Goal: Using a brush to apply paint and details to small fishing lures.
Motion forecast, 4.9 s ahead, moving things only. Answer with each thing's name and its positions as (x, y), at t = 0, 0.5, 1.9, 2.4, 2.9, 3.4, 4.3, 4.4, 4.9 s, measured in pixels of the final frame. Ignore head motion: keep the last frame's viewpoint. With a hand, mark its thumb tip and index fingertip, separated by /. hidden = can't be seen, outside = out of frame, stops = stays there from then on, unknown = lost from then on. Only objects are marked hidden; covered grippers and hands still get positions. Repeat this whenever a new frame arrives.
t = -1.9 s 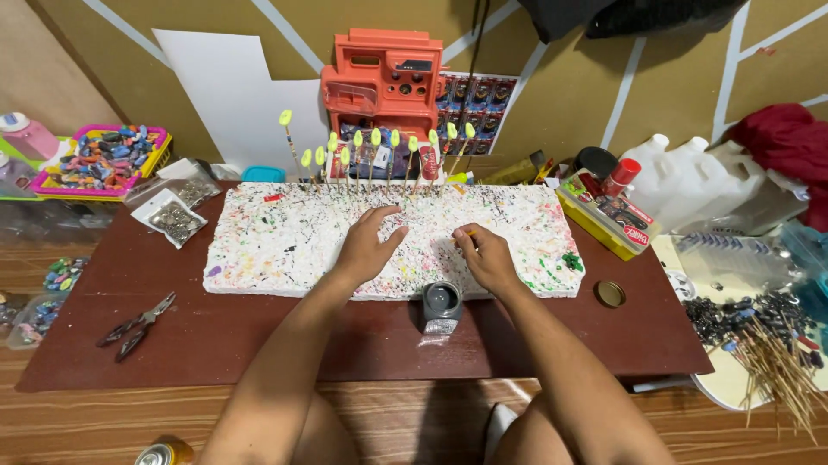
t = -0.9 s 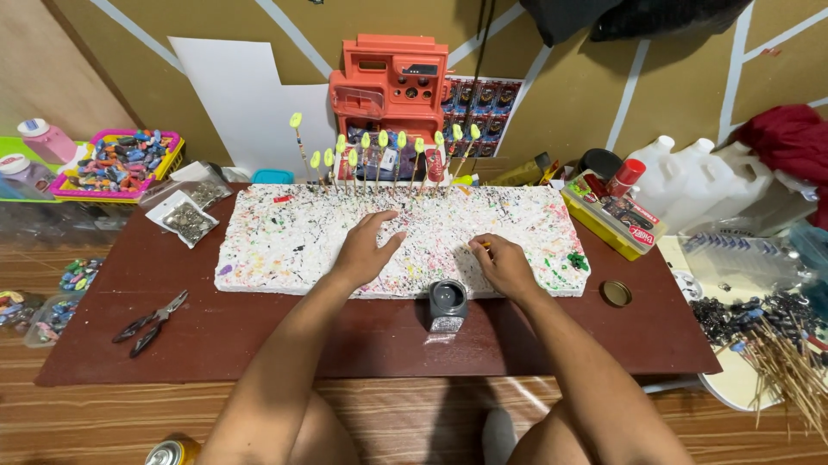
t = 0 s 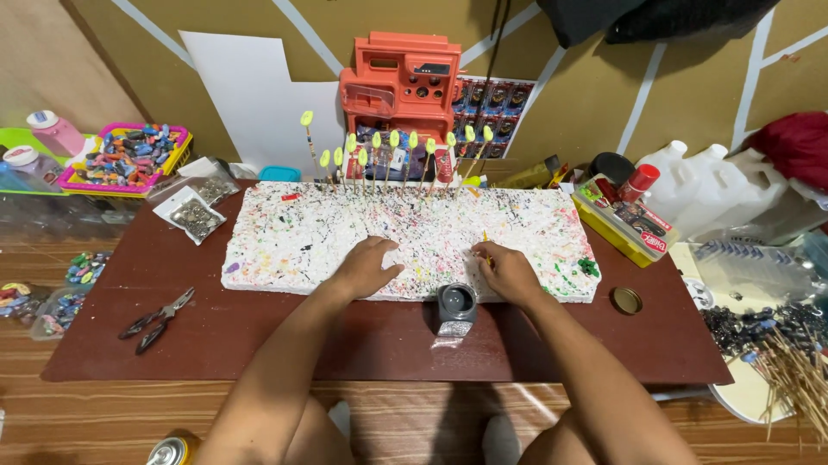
thin yellow paintbrush: (488, 252) (474, 252) (468, 240) (468, 241) (470, 243) (470, 244) (462, 276) (463, 275) (467, 271)
right hand: (483, 262)/(477, 250) (474, 255)/(459, 246) (466, 278)/(464, 254) (465, 278)/(464, 255) (465, 281)/(466, 257) (466, 283)/(466, 257) (458, 329)/(459, 289) (458, 332)/(459, 292) (458, 323)/(464, 290)

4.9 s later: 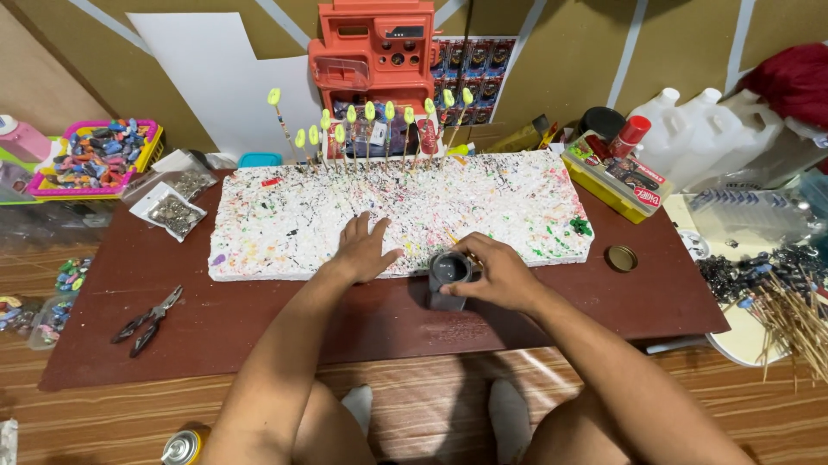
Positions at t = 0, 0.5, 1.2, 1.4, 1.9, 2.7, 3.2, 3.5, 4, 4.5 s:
thin yellow paintbrush: (455, 239) (453, 239) (451, 240) (452, 240) (451, 244) (453, 244) (464, 234) (481, 224) (476, 231) (476, 233)
right hand: (449, 293)/(454, 259) (449, 294)/(452, 261) (451, 295)/(455, 259) (453, 295)/(456, 260) (452, 298)/(456, 267) (453, 294)/(455, 262) (460, 260)/(463, 250) (497, 241)/(489, 230) (488, 240)/(481, 234) (484, 239)/(482, 235)

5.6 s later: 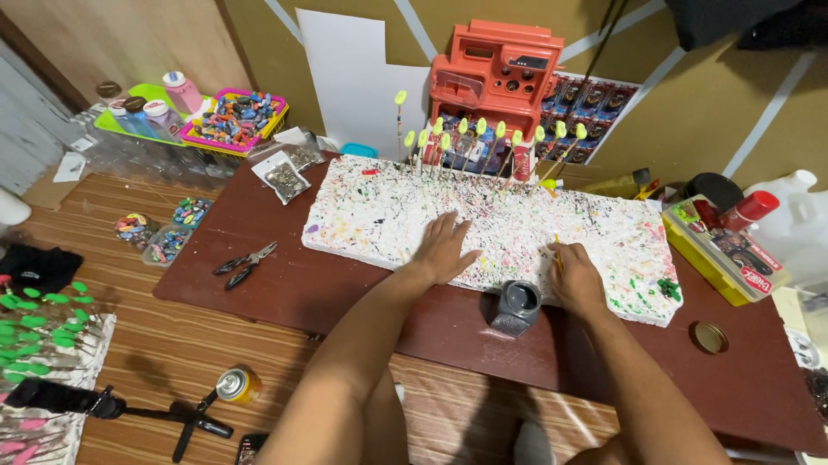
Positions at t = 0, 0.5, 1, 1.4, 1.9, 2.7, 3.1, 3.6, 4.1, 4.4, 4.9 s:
thin yellow paintbrush: (558, 248) (550, 252) (546, 253) (576, 260) (770, 382) outside outside outside outside (664, 264) (548, 238)
neon yellow lure on a stick: hidden hidden hidden hidden outside outside outside outside outside (708, 219) (548, 186)
left hand: (479, 253)/(467, 223) (479, 255)/(468, 228) (479, 255)/(469, 229) (486, 247)/(476, 219) (699, 300)/(708, 266) outside outside outside (754, 373)/(766, 342) (564, 259)/(571, 237) (538, 230)/(539, 222)
right hand: (557, 266)/(550, 249) (546, 254)/(541, 240) (536, 250)/(538, 250) (564, 251)/(567, 254) (749, 354)/(730, 344) outside outside outside (825, 461)/outside (631, 259)/(644, 252) (525, 244)/(532, 235)

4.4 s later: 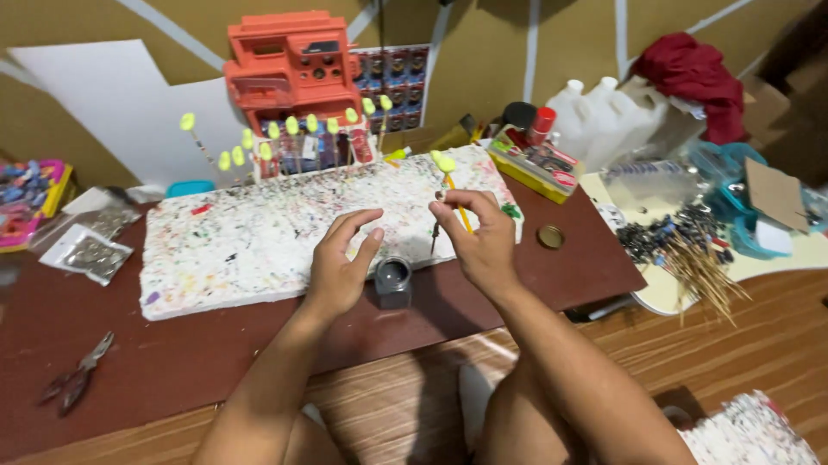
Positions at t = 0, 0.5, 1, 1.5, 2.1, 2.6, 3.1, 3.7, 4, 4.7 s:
thin yellow paintbrush: (461, 209) (371, 220) (418, 237) (402, 254) (399, 257) (434, 213) (416, 228) stops
neon yellow lure on a stick: (442, 168) (314, 180) (278, 164) (288, 170) (297, 175) (327, 200) (329, 216) (343, 223) stops
left hand: (382, 235)/(383, 214) (355, 217)/(355, 209) (295, 205)/(315, 200) (305, 210)/(325, 202) (316, 210)/(335, 208) (344, 228)/(364, 233) (355, 242)/(365, 256) (363, 248)/(367, 263) stops
right hand: (436, 214)/(443, 205) (353, 233)/(356, 222) (414, 238)/(403, 248) (403, 261)/(397, 258) (401, 264)/(394, 261) (439, 200)/(429, 207) (397, 233)/(390, 229) (386, 234)/(382, 236) stops

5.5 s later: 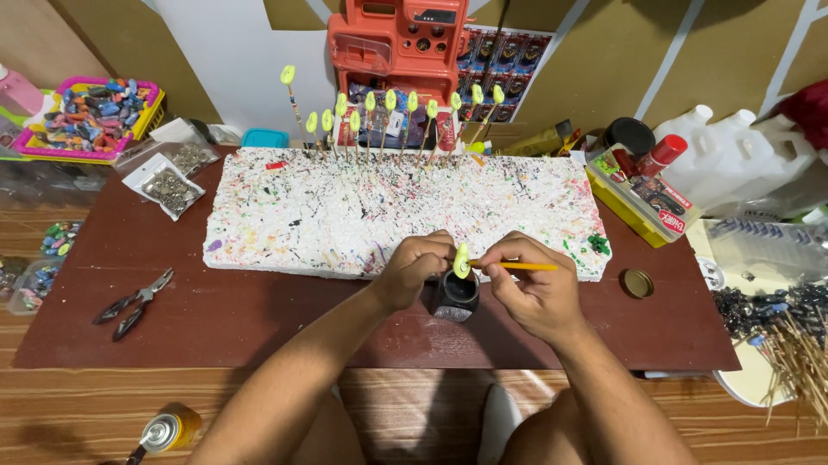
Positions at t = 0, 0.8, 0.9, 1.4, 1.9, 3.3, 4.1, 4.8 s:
thin yellow paintbrush: (517, 265) (516, 263) (516, 262) (516, 258) (516, 277) (511, 281) (515, 259) (484, 271)
neon yellow lure on a stick: (462, 261) (461, 262) (461, 263) (463, 267) (458, 261) (459, 261) (447, 223) (407, 173)
left hand: (446, 263)/(448, 280) (448, 264)/(449, 279) (447, 264)/(449, 280) (448, 268)/(452, 282) (445, 262)/(446, 278) (445, 262)/(447, 278) (436, 235)/(446, 253) (409, 201)/(421, 186)
right hand: (486, 260)/(484, 264) (486, 259)/(482, 258) (487, 257)/(482, 257) (491, 250)/(486, 249) (488, 275)/(482, 276) (484, 276)/(480, 281) (506, 260)/(493, 262) (481, 282)/(476, 275)

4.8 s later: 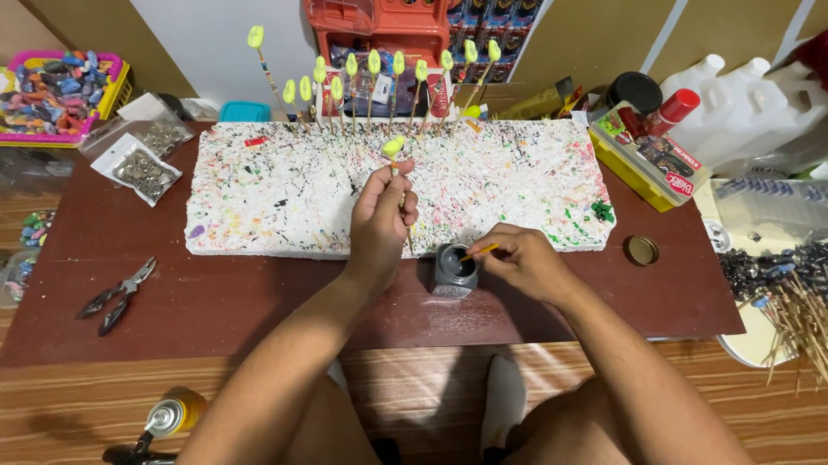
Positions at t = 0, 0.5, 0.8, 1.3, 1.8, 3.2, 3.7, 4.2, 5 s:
thin yellow paintbrush: (481, 252) (549, 217) (520, 217) (513, 222) (514, 221) (530, 222) (515, 231) (518, 243) (475, 250)
neon yellow lure on a stick: (393, 151) (437, 175) (453, 191) (460, 197) (460, 198) (464, 203) (461, 202) (455, 197) (374, 137)
left hand: (396, 182)/(410, 164) (440, 208)/(458, 193) (466, 221)/(483, 206) (474, 227)/(485, 211) (472, 230)/(484, 210) (469, 235)/(481, 221) (478, 236)/(485, 214) (469, 231)/(480, 214) (374, 171)/(389, 147)
right hand: (478, 264)/(473, 256) (553, 210)/(540, 209) (503, 215)/(496, 202) (489, 213)/(484, 206) (490, 212)/(486, 205) (509, 213)/(503, 206) (489, 220)/(484, 216) (495, 232)/(486, 228) (475, 261)/(469, 254)

